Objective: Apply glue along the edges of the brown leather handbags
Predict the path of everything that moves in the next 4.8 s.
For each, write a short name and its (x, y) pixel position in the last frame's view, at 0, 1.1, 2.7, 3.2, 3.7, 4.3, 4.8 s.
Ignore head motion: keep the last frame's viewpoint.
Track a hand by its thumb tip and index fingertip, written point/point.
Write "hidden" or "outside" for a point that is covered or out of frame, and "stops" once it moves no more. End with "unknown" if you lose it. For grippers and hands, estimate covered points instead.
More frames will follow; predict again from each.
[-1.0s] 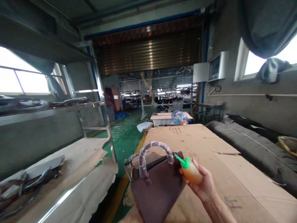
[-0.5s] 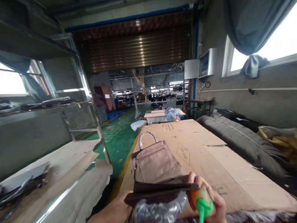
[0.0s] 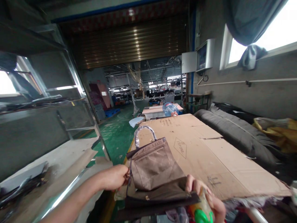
brown leather handbag: (154, 178) (151, 192) hidden (138, 198) (134, 198) (132, 199) (131, 195)
glue squeeze bottle with green nozzle: (200, 209) (195, 212) (187, 205) (176, 216) outside outside outside
left hand: (126, 182)/(124, 183) (148, 203)/(149, 197) unknown
right hand: (209, 198)/(197, 199) (201, 199)/(190, 204) (189, 188)/(179, 193) (177, 193)/(155, 183) (175, 207)/(152, 194) (174, 201)/(154, 194) (164, 213)/(136, 217)

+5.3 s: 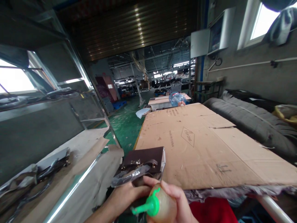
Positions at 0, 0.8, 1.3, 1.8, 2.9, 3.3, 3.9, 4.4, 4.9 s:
brown leather handbag: (139, 172) (126, 165) (133, 167) (145, 166) (158, 182) (159, 187) (157, 189) stops
glue squeeze bottle with green nozzle: (161, 206) (198, 187) (216, 194) (238, 202) (227, 184) (213, 175) (212, 173) (215, 174) (215, 178)
left hand: (151, 188)/(154, 185) (125, 159)/(125, 159) (142, 141)/(139, 138) (161, 148)/(156, 145) (181, 160)/(177, 159) (182, 162)/(179, 160) stops
right hand: (168, 180)/(144, 180) (195, 172)/(184, 170) unknown

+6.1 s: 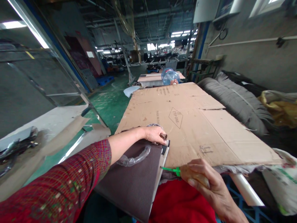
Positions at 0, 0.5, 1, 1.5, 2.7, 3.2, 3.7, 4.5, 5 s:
brown leather handbag: (135, 175) (135, 174) (135, 173) (135, 173) (133, 172) (134, 170) stops
glue squeeze bottle with green nozzle: (193, 175) (194, 172) (193, 177) (195, 182) (186, 205) (186, 201) (189, 197) (191, 198) (191, 201)
right hand: (190, 178)/(188, 171) (191, 178)/(189, 171) (189, 184)/(187, 176) (191, 186)/(189, 178) (186, 209)/(181, 200) (185, 208)/(183, 200) (184, 200)/(185, 196) (187, 203)/(186, 193) (187, 199)/(186, 194)

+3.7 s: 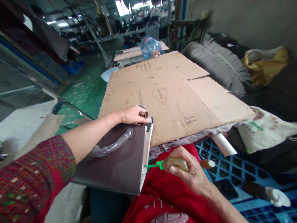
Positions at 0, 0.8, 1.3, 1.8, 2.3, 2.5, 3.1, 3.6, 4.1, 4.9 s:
brown leather handbag: (116, 155) (116, 155) (117, 156) (115, 156) (115, 156) (116, 157) (115, 157) (111, 159) (109, 139) (109, 164)
glue squeeze bottle with green nozzle: (174, 165) (176, 166) (177, 168) (173, 169) (174, 170) (176, 175) (175, 177) (190, 167) (228, 161) (183, 147)
left hand: (150, 123)/(143, 123) (148, 122)/(141, 122) (148, 122)/(142, 122) (146, 122)/(142, 121) (147, 122)/(142, 121) (146, 122)/(141, 122) (146, 121)/(140, 122) (133, 116)/(129, 118) (103, 111)/(111, 105) (106, 180)/(119, 170)
right hand: (170, 169)/(171, 165) (173, 170)/(171, 163) (172, 168)/(172, 163) (170, 172)/(170, 168) (171, 172)/(171, 168) (173, 174)/(172, 171) (172, 178)/(172, 173) (189, 166)/(187, 157) (231, 157)/(226, 144) (180, 149)/(181, 143)

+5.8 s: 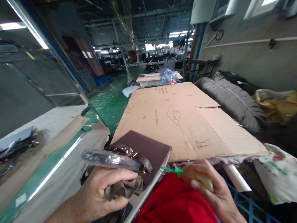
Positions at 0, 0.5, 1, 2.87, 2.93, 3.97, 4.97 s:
glue squeeze bottle with green nozzle: (196, 177) (196, 174) (193, 175) (192, 181) (191, 187) (191, 187) hidden
right hand: (192, 178)/(190, 172) (191, 176)/(189, 168) (190, 178)/(188, 171) (188, 179)/(188, 175) (188, 183)/(187, 178) (187, 195)/(185, 185) unknown

